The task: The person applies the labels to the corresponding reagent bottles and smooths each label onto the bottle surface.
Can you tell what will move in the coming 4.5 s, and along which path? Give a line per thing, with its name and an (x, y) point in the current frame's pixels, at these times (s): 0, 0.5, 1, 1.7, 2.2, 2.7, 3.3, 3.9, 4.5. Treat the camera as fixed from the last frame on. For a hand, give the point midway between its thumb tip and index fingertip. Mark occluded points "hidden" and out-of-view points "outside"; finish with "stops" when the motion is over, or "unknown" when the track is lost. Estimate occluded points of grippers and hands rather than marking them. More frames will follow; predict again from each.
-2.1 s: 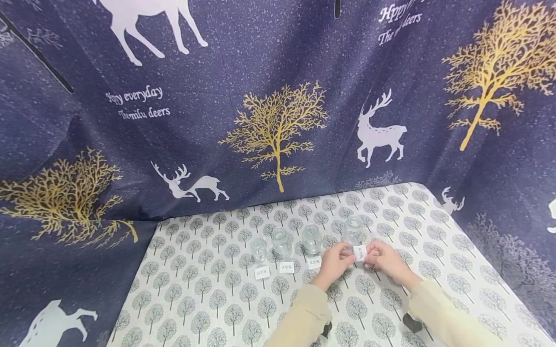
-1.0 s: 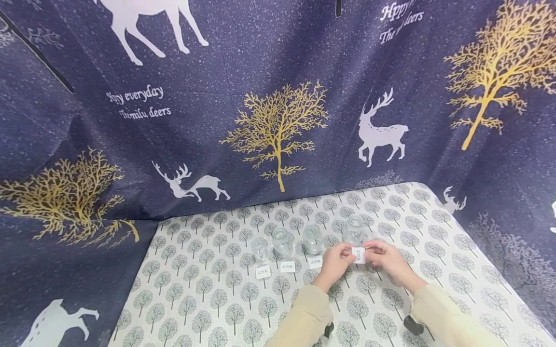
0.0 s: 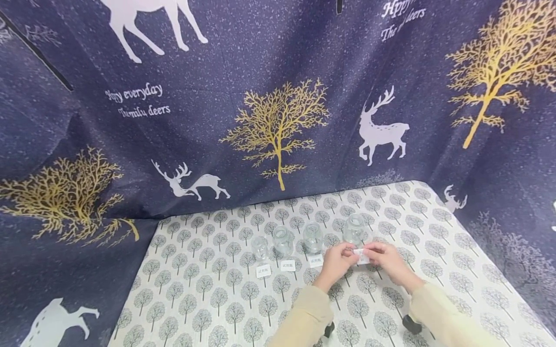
small printed sticker label: (361, 256) (361, 261) (363, 266) (365, 267) (367, 254) (380, 254) (375, 258) (368, 255) (359, 246)
right hand: (362, 252) (360, 257) (359, 259) (362, 260) (374, 251) (381, 248) (377, 249) (367, 253) (364, 247)

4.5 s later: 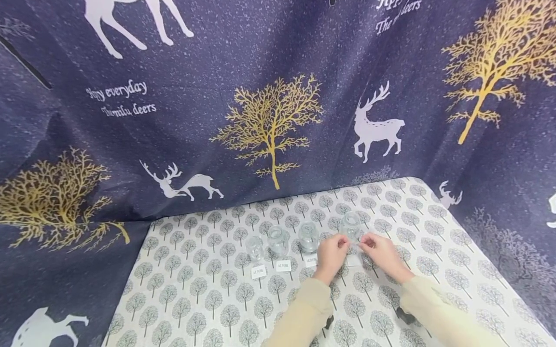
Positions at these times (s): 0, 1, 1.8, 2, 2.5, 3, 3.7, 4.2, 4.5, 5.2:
left hand: (350, 243) (348, 239) (348, 226) (350, 227) (349, 226) (351, 229) (349, 228) (350, 227) (350, 227) (347, 224)
right hand: (360, 246) (358, 239) (355, 227) (355, 227) (358, 227) (358, 228) (359, 231) (357, 236) (359, 236) (370, 222)

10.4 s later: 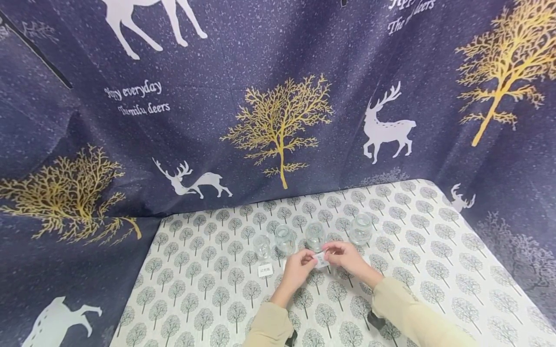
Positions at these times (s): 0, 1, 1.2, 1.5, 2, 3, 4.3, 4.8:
small printed sticker label: (321, 259) (323, 262) (326, 265) (326, 267) (326, 270) (327, 260) (335, 262) (331, 264)

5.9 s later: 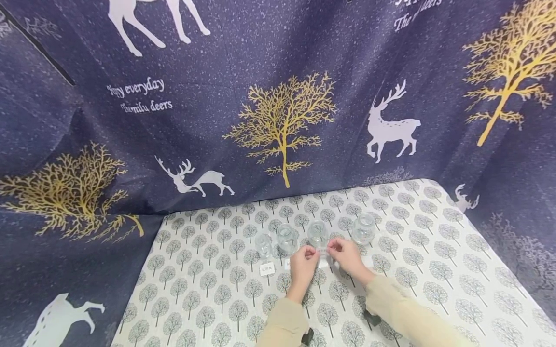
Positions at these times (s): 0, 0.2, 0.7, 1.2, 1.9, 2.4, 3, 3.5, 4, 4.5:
left hand: (318, 254) (318, 253) (317, 250) (311, 240) (315, 235) stops
right hand: (327, 251) (327, 249) (327, 247) (326, 239) (324, 234) (327, 235) (324, 237) (325, 236) (323, 238) (327, 234)

